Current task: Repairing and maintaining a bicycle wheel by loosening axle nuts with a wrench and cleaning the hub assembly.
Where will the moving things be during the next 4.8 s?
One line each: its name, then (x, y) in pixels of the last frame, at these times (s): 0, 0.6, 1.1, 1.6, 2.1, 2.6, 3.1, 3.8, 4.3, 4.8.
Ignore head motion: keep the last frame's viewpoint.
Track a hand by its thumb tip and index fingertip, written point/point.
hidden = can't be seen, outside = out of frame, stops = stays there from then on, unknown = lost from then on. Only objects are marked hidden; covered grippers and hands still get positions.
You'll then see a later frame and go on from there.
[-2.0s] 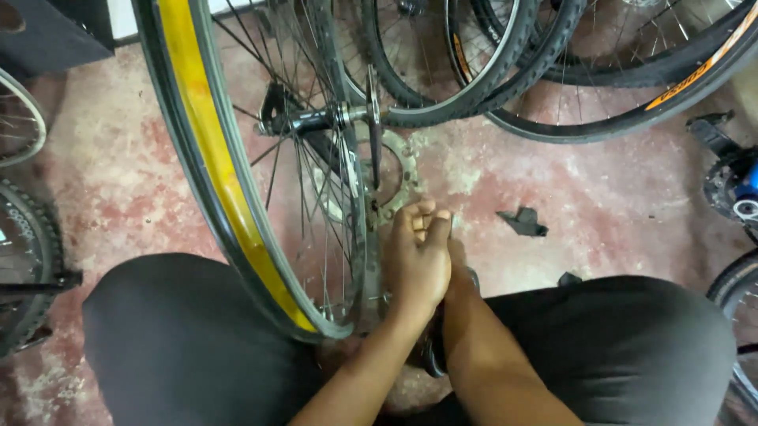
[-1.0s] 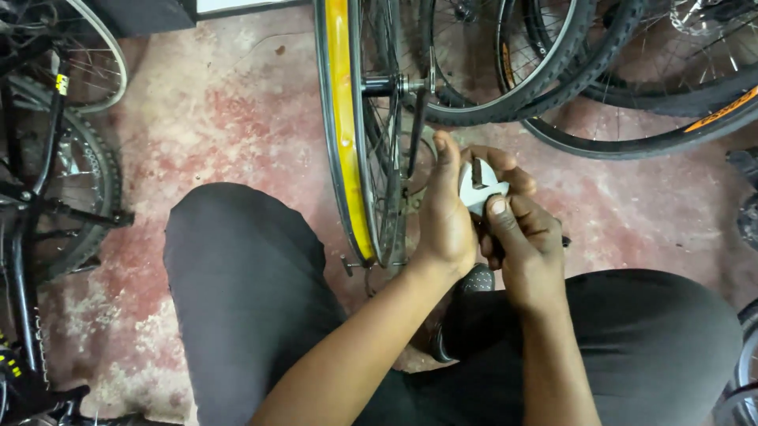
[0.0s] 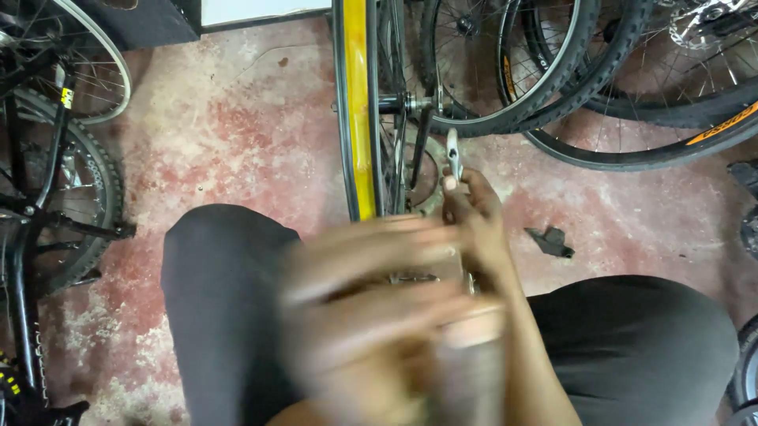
silver adjustable wrench: (455, 172) (462, 180) (466, 181) (470, 196) (470, 200) (486, 196) outside (559, 21) hidden hidden
left hand: (465, 272)/(442, 238) (373, 165)/(393, 196) (382, 164)/(392, 186) (387, 165)/(389, 184) (389, 162)/(389, 179) (371, 152)/(361, 156) (312, 31)/(321, 31) unknown
right hand: (457, 187)/(447, 178) (459, 163)/(446, 160) (457, 165)/(446, 164) (482, 164)/(453, 177) (495, 161)/(450, 185) (502, 159)/(483, 165) outside (571, 83)/(537, 81) unknown

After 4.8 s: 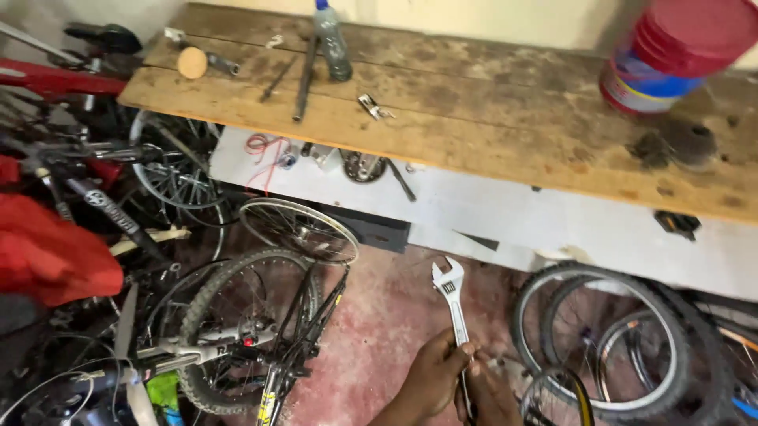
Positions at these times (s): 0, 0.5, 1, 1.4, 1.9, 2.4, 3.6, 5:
silver adjustable wrench: (457, 319) (451, 243) (450, 205) (495, 202) (593, 205) (652, 196) (639, 219) (646, 213)
dark olive rag: hidden hidden hidden outside outside outside (746, 153) (712, 160)
left hand: (469, 348)/(475, 348) (461, 259)/(464, 261) (457, 223)/(459, 215) (484, 225)/(500, 215) (591, 221)/(599, 219) (645, 218)/(647, 215) (638, 228)/(637, 215) (645, 219)/(644, 211)
right hand: (478, 371)/(453, 383) (468, 303)/(457, 312) (471, 258)/(465, 263) (486, 248)/(480, 250) (564, 253)/(557, 256) (651, 222)/(640, 224) (692, 199)/(700, 174) outside

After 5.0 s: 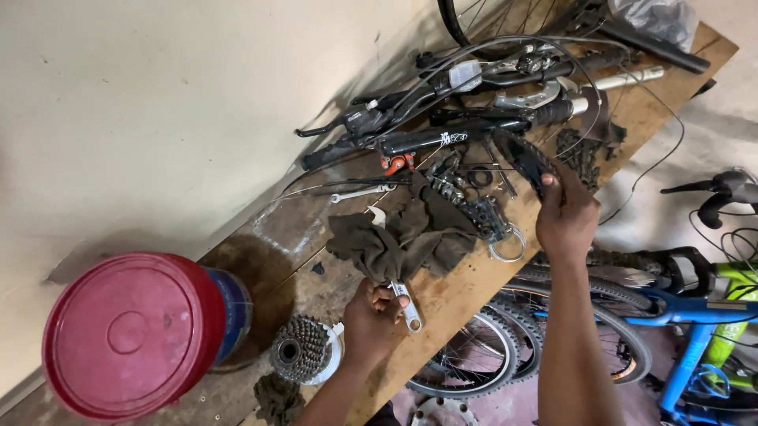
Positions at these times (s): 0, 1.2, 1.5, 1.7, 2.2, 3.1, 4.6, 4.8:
silver adjustable wrench: (399, 291) (397, 287) (400, 283) (391, 275) (405, 263) (412, 319) outside outside
black crankset with chainrings: (525, 163) (457, 179) (462, 179) (462, 179) (462, 179) (462, 179) hidden hidden
left hand: (403, 304)/(395, 288) (399, 298)/(391, 283) (402, 294)/(391, 280) (396, 280)/(391, 273) (393, 302)/(385, 277) (387, 254)/(383, 242) outside outside
right hand: (552, 180)/(555, 162) (465, 219)/(472, 174) (432, 259)/(449, 232) (398, 282)/(400, 277) (403, 265)/(417, 243) (431, 339)/(398, 329) outside outside

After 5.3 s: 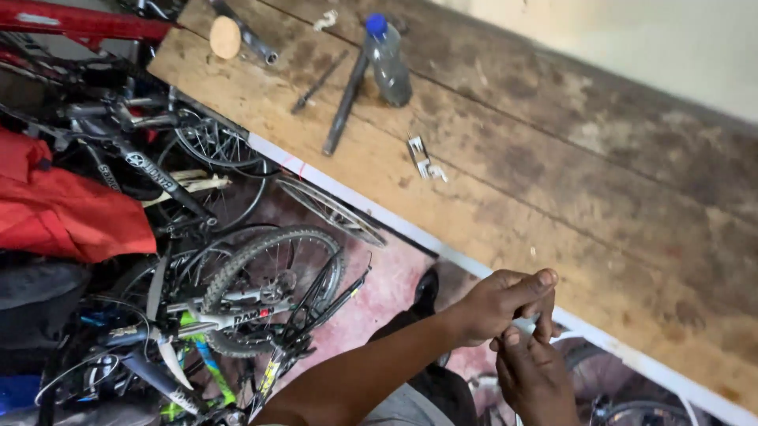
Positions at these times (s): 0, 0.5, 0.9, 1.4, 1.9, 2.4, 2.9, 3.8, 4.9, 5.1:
silver adjustable wrench: (522, 331) outside outside outside outside outside outside outside outside outside
left hand: (547, 273)/(521, 314) outside/(550, 411) outside outside outside outside outside outside outside outside
right hand: (518, 337)/(495, 342) outside outside outside outside outside outside outside outside outside

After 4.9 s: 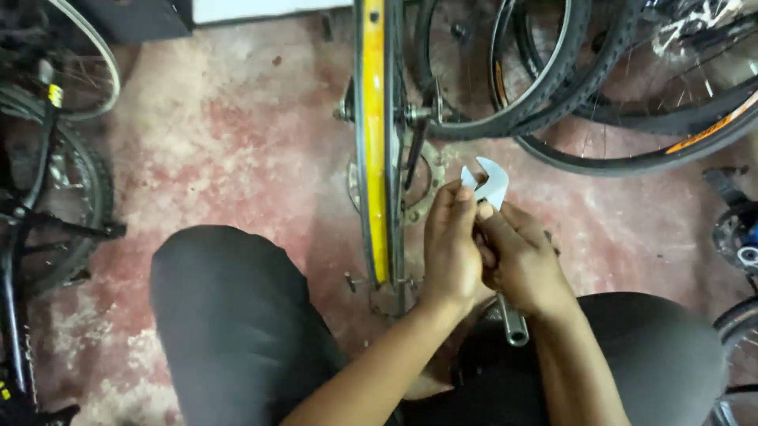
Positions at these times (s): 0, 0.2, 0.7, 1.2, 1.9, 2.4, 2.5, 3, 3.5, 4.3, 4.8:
silver adjustable wrench: (493, 231) (498, 243) (505, 252) (502, 255) (504, 249) (507, 250) (506, 248) (507, 251) (512, 253) (527, 255) (527, 257)
left hand: (462, 190)/(477, 198) (461, 196)/(480, 192) (479, 196)/(494, 191) (466, 188)/(478, 194) (472, 189)/(485, 188) (474, 187)/(484, 186) (472, 187)/(483, 186) (468, 184)/(475, 187) (492, 182)/(494, 187) (528, 188)/(524, 142) (505, 181)/(537, 149)
right hand: (482, 204)/(471, 235) (487, 210)/(476, 239) (499, 216)/(481, 238) (494, 210)/(480, 211) (495, 204)/(486, 206) (505, 203)/(491, 210) (517, 199)/(492, 208) (519, 198)/(495, 199) (525, 197)/(496, 216) (559, 204)/(505, 239) (536, 216)/(504, 242)

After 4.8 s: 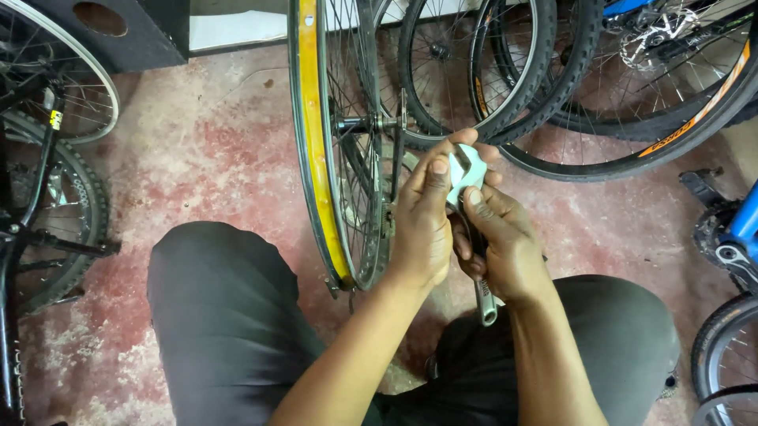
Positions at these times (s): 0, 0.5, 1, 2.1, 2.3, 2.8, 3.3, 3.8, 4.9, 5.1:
silver adjustable wrench: (475, 225) (479, 238) (477, 196) (448, 187) (450, 185) (450, 207) (448, 188) (444, 179) (438, 213) (440, 212)
left hand: (443, 160)/(469, 132) (454, 170)/(483, 154) (487, 282)/(491, 238) (356, 204)/(374, 234) (357, 201)/(370, 237) (359, 198)/(378, 221) (357, 200)/(378, 219) (358, 201)/(378, 221) (360, 199)/(379, 217) (360, 204)/(380, 224)
right hand: (478, 189)/(457, 217) (471, 200)/(460, 208) (470, 224)/(462, 208) (437, 179)/(446, 183) (438, 178)/(449, 186) (438, 170)/(432, 188) (436, 169)/(432, 186) (430, 167)/(433, 177) (447, 154)/(444, 172) (450, 150)/(436, 170)

